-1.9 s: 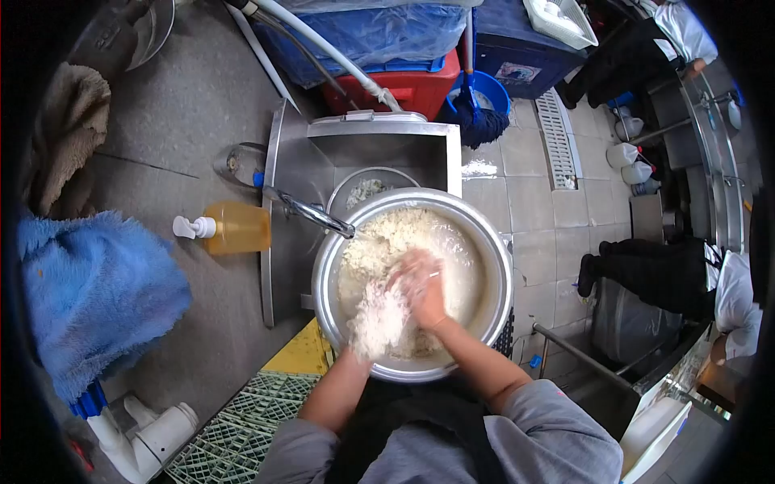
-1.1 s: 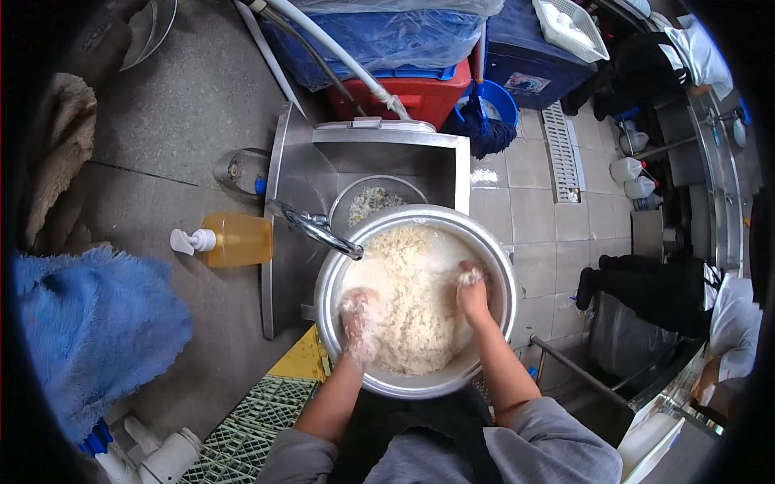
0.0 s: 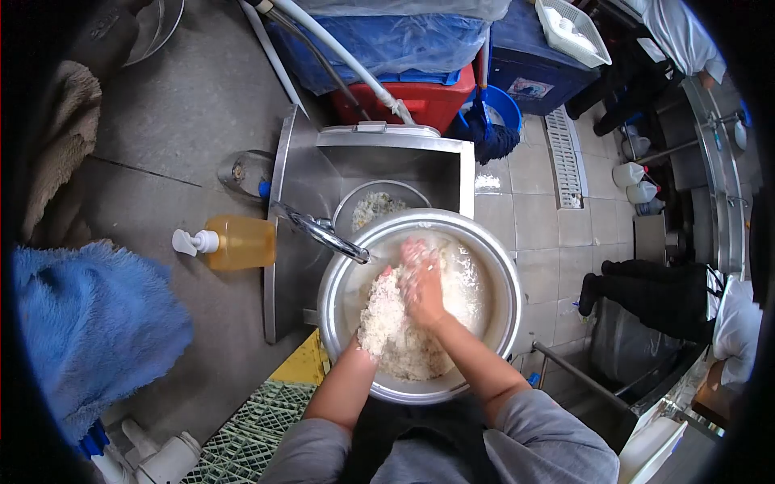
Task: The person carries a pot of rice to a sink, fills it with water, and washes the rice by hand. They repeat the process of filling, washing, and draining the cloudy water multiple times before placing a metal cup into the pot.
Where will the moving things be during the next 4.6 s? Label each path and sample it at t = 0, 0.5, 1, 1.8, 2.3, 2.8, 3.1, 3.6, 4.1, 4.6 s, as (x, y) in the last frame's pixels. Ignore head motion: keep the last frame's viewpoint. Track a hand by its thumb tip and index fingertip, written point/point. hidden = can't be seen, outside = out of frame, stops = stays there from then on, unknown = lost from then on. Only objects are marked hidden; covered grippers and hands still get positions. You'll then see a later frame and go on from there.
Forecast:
white rice: (404, 310) (415, 318) (415, 310) (411, 311) (415, 301) (412, 302) (415, 297) (409, 307) (404, 308) (404, 298)
left hand: (421, 305)/(424, 277) (385, 292)/(362, 276) (406, 263)/(390, 255) (394, 301)/(386, 291) (409, 341)/(407, 332) (394, 286)/(379, 262) (388, 331)/(373, 309) (417, 333)/(417, 316) (373, 312)/(388, 303) (372, 281)/(401, 274)
right hand: (398, 282)/(401, 247) (450, 283)/(462, 273) (419, 257)/(422, 256) (423, 274)/(426, 271) (438, 341)/(438, 343) (434, 273)/(439, 264) (457, 318)/(457, 313) (393, 343)/(401, 321) (440, 303)/(444, 288) (387, 319)/(387, 292)

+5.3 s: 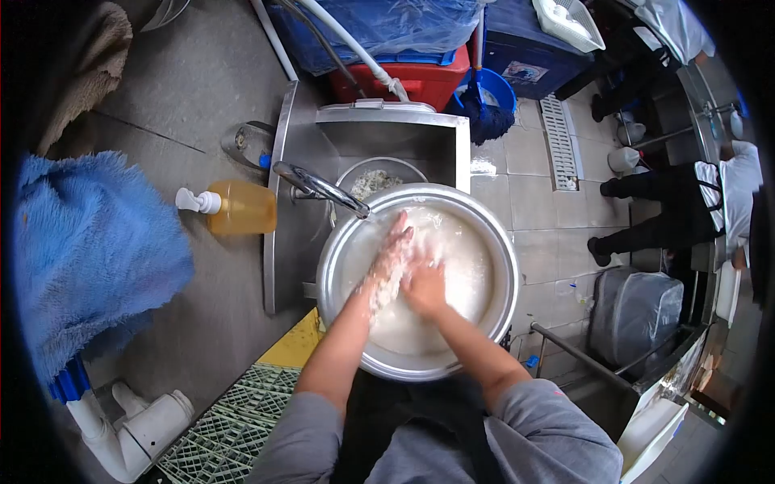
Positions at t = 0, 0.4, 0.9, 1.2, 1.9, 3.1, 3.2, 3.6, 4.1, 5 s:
left hand: (405, 233)/(403, 218) (394, 312)/(381, 275) (417, 330)/(426, 314) (399, 259)/(402, 244) (384, 319)/(376, 311) (368, 318)/(371, 289) (374, 328)/(374, 310) (432, 341)/(432, 334) (386, 266)/(387, 246) (404, 282)/(415, 276)
right hand: (400, 278)/(408, 250) (447, 293)/(446, 282) (401, 259)/(413, 256) (436, 302)/(439, 278) (407, 294)/(405, 287) (394, 334)/(389, 323) (394, 310)/(381, 290) (409, 255)/(427, 231) (408, 345)/(403, 332) (417, 256)/(424, 252)

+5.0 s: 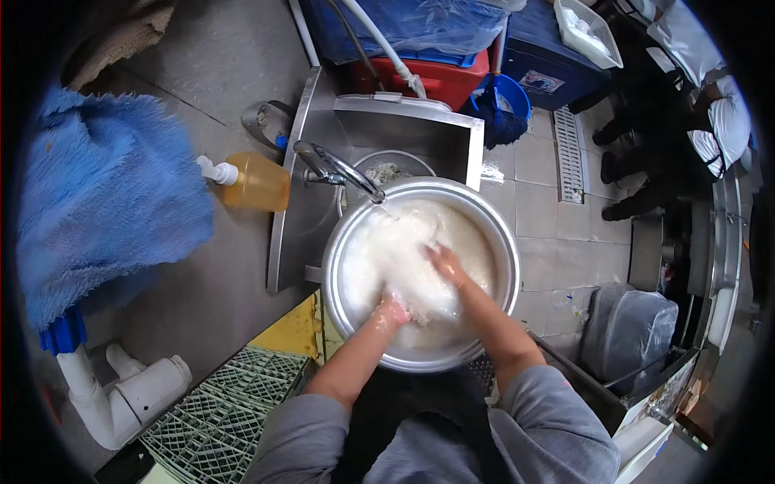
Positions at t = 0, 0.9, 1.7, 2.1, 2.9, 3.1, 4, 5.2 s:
left hand: (407, 274)/(418, 269) (372, 280)/(365, 273) (412, 250)/(421, 234) (404, 238)/(422, 228) (412, 328)/(414, 320) (445, 325)/(448, 318) (382, 253)/(398, 218) (397, 258)/(399, 249)
right hand: (423, 248)/(429, 246) (452, 289)/(468, 271) (400, 276)/(401, 248) (412, 252)/(412, 229) (425, 280)/(428, 269) (397, 277)/(397, 269) (415, 318)/(420, 312) (424, 319)/(427, 306)

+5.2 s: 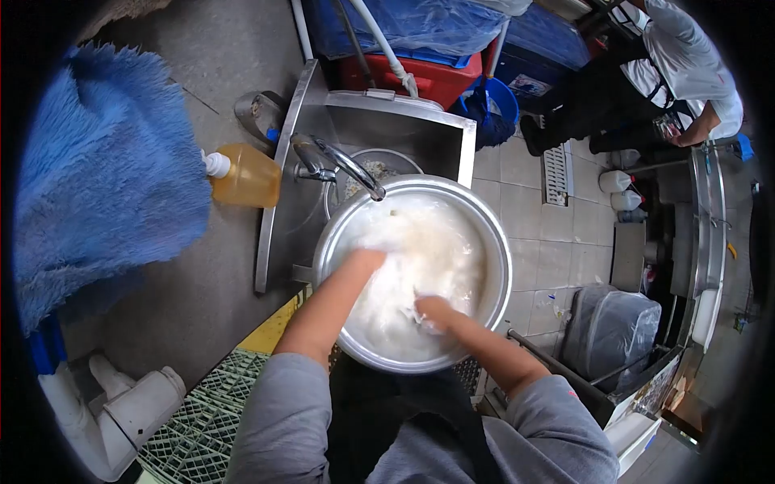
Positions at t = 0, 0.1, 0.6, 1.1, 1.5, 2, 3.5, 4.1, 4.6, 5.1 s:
white rice: (414, 269) (414, 269) (404, 265) (407, 263) (412, 264) (408, 264) (413, 266) (413, 231) (415, 262) (406, 265)
left hand: (386, 253)/(388, 245) (381, 249)/(385, 236) (376, 313)/(373, 307) (412, 303)/(413, 299) (380, 245)/(379, 238) (376, 311)/(371, 303) (361, 250)/(365, 249) (404, 203)/(408, 209) (380, 250)/(381, 235) (428, 324)/(427, 322)
right hand: (415, 314)/(417, 302) (405, 322)/(403, 313) (392, 252)/(390, 247) (433, 253)/(447, 250) (398, 322)/(399, 319) (397, 240)/(393, 237) (471, 258)/(468, 256) (418, 233)/(418, 223) (420, 320)/(411, 303) (398, 263)/(402, 257)

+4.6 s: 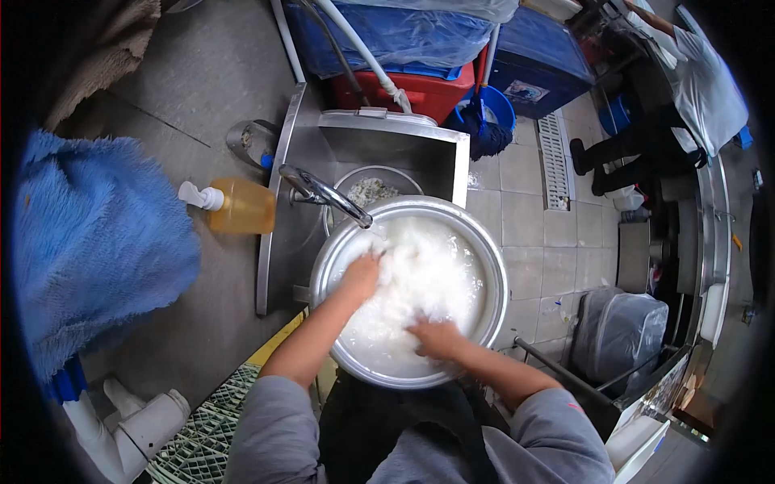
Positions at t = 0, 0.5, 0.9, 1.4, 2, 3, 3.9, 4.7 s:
left hand: (378, 275)/(378, 260) (427, 345)/(426, 343) (418, 310)/(419, 306) (390, 271)/(391, 262) (362, 319)/(362, 311) (424, 306)/(424, 281) (391, 285)/(391, 289) (372, 302)/(382, 306)
right hand: (418, 343)/(409, 326) (396, 287)/(399, 280) (401, 262)/(402, 258) (433, 317)/(433, 293) (387, 315)/(383, 300) (409, 292)/(421, 272) (431, 301)/(416, 302) (447, 304)/(444, 298)

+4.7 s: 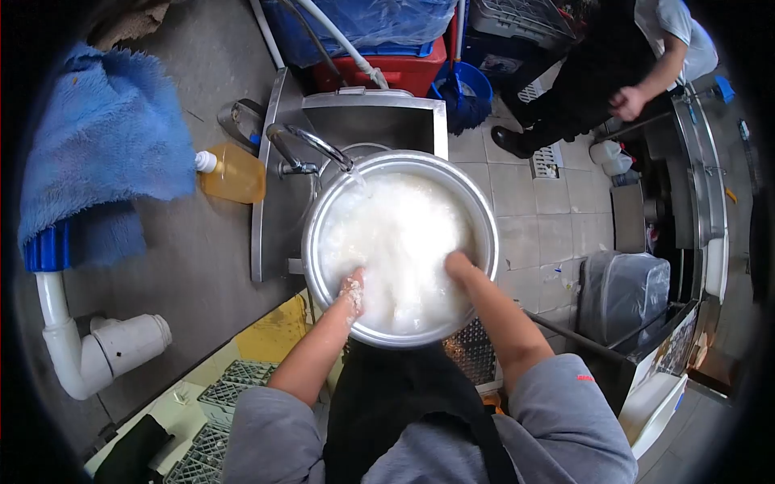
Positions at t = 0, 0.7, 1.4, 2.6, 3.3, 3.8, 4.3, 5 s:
white rice: (401, 254) (392, 246) (390, 250) (386, 229) (400, 241) (395, 247) stops
left hand: (365, 264)/(376, 269) (337, 225)/(355, 227) (406, 247)/(407, 226) (374, 216)/(386, 201) (389, 215)/(382, 192) (395, 313)/(396, 306) (404, 274)/(405, 268) (353, 245)/(353, 236)
right hand: (440, 261)/(438, 257) (427, 215)/(432, 218) (396, 244)/(399, 218) (378, 224)/(375, 204) (396, 275)/(394, 261) (386, 259)/(384, 243) (409, 222)/(408, 220) (391, 309)/(400, 304)

